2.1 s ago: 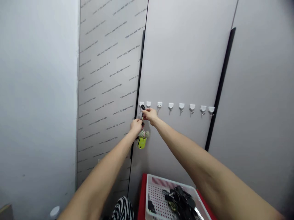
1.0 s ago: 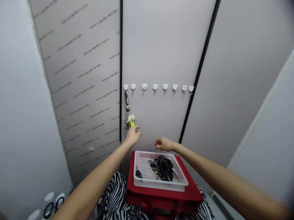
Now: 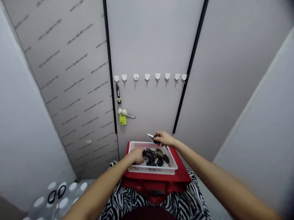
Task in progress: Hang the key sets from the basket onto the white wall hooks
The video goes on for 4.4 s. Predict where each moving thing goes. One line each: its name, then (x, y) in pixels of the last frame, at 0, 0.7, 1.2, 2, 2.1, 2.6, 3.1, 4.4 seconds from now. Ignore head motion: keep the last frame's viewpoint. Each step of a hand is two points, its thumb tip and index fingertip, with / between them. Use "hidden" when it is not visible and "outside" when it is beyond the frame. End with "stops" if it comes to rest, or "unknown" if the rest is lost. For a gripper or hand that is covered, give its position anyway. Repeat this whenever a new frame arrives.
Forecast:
key set with metal clip: hidden (145, 145) (142, 138) (126, 94) (127, 95) (124, 97) stops
left hand: (143, 159)/(146, 153) (143, 138)/(145, 139) (142, 131)/(143, 131) (125, 99)/(126, 93) (125, 100)/(126, 94) (141, 149)/(143, 143) (144, 162)/(147, 157) (155, 165)/(154, 160)
right hand: (154, 141)/(153, 140) (147, 149)/(145, 141) (142, 136)/(141, 139) (124, 86)/(122, 89) (124, 88)/(122, 91) (141, 142)/(140, 143) (154, 155)/(154, 155) (157, 151)/(158, 154)

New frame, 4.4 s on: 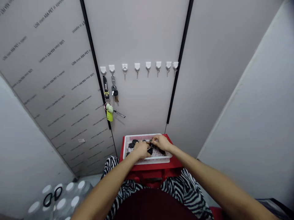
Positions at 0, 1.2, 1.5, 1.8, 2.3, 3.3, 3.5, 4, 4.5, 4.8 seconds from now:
black car fob with leather strap: (150, 149) (139, 135) (133, 110) (125, 88) (128, 84) (128, 93) stops
bunch of brass keys on rings: (141, 147) (141, 147) (141, 147) (141, 147) (141, 147) (141, 147) (141, 147) (141, 147) (149, 149) (148, 150)
left hand: (150, 155)/(149, 151) (141, 135)/(142, 138) (131, 109)/(133, 110) (122, 88)/(124, 83) (125, 93)/(128, 86) (129, 105)/(131, 98) (134, 125)/(135, 119) (140, 152)/(141, 148) (144, 154)/(145, 147) (137, 155)/(141, 148)
right hand: (152, 142)/(153, 144) (138, 124)/(140, 123) (130, 99)/(131, 94) (123, 76)/(122, 72) (125, 77)/(125, 75) unknown

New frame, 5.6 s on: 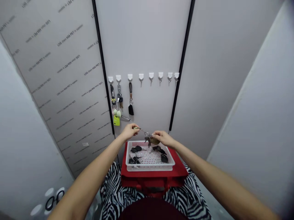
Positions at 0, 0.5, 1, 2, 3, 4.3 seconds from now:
bunch of brass keys on rings: (150, 139) (147, 133) (146, 128) (145, 110) (142, 94) (142, 93)
bunch of round black-headed keys: (136, 149) (136, 149) (136, 149) (136, 149) (136, 149) (142, 140)
left hand: (139, 131)/(139, 130) (146, 129)/(146, 129) (145, 126)/(145, 124) (144, 98)/(144, 97) (140, 99)/(141, 94) (141, 136)/(142, 134)
right hand: (152, 136)/(152, 139) (149, 126)/(149, 127) (147, 120)/(148, 123) (146, 99)/(146, 102) (144, 86)/(143, 86) (144, 137)/(143, 140)

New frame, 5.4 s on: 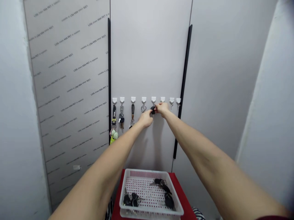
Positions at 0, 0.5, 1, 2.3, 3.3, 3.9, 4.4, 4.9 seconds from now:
small bunch of black-headed keys: (135, 199) (134, 199) (139, 187) (143, 186) (154, 153) (161, 109) (162, 112) (162, 112)
left hand: (151, 119)/(153, 112) (129, 201)/(135, 195) (137, 184)/(137, 184) (140, 193)/(144, 191) (153, 145)/(155, 146) (163, 121)/(164, 115) (153, 163)/(155, 158) unknown
right hand: (155, 105)/(154, 105) (145, 185)/(142, 185) (142, 190)/(142, 194) (148, 187)/(145, 184) (156, 144)/(156, 148) (165, 104)/(164, 105) (163, 142)/(160, 139) (160, 183)/(159, 183)

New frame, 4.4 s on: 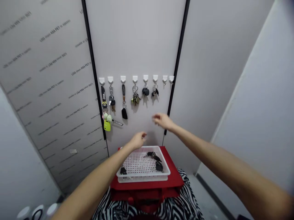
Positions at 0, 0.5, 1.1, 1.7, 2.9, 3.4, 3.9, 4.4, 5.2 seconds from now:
bunch of long black-headed keys: (153, 156) (149, 154) (147, 141) (152, 126) (159, 112) (166, 89) (165, 90) stops
bunch of large black-headed keys: (159, 166) (159, 166) (159, 166) (159, 166) (159, 166) (159, 166) (159, 166) (159, 167) (153, 139)
right hand: (155, 121)/(153, 119) (153, 155)/(151, 155) (152, 136)/(153, 138) (153, 121)/(151, 123) (161, 105)/(161, 109) (168, 84)/(166, 86) unknown

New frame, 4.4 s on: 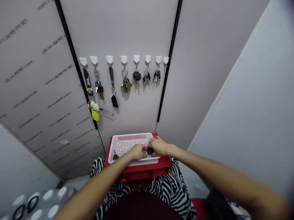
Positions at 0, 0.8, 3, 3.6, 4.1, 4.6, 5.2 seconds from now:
key set with lanyard and neon yellow tag: (93, 104) (93, 104) (93, 104) (93, 104) (94, 104) (86, 81) (79, 81)
key set with metal clip: (99, 86) (99, 86) (99, 86) (99, 86) (97, 85) (80, 54) (84, 58)
black car fob with leather strap: (113, 90) (113, 90) (113, 90) (113, 90) (111, 90) (105, 62) (124, 103)
bunch of large black-headed keys: (150, 150) (144, 125) (166, 74) (164, 73) stops
left hand: (145, 158)/(147, 155) (147, 129)/(148, 126) (139, 96)/(141, 93) (118, 78)/(103, 58) (97, 90)/(84, 84) (85, 63)/(85, 64) (82, 55)/(77, 56)
right hand: (152, 155)/(148, 152) (146, 123)/(141, 123) (170, 68)/(169, 70) (120, 76)/(129, 51) (107, 86)/(110, 83) (99, 54)/(99, 60) (120, 97)/(121, 100)

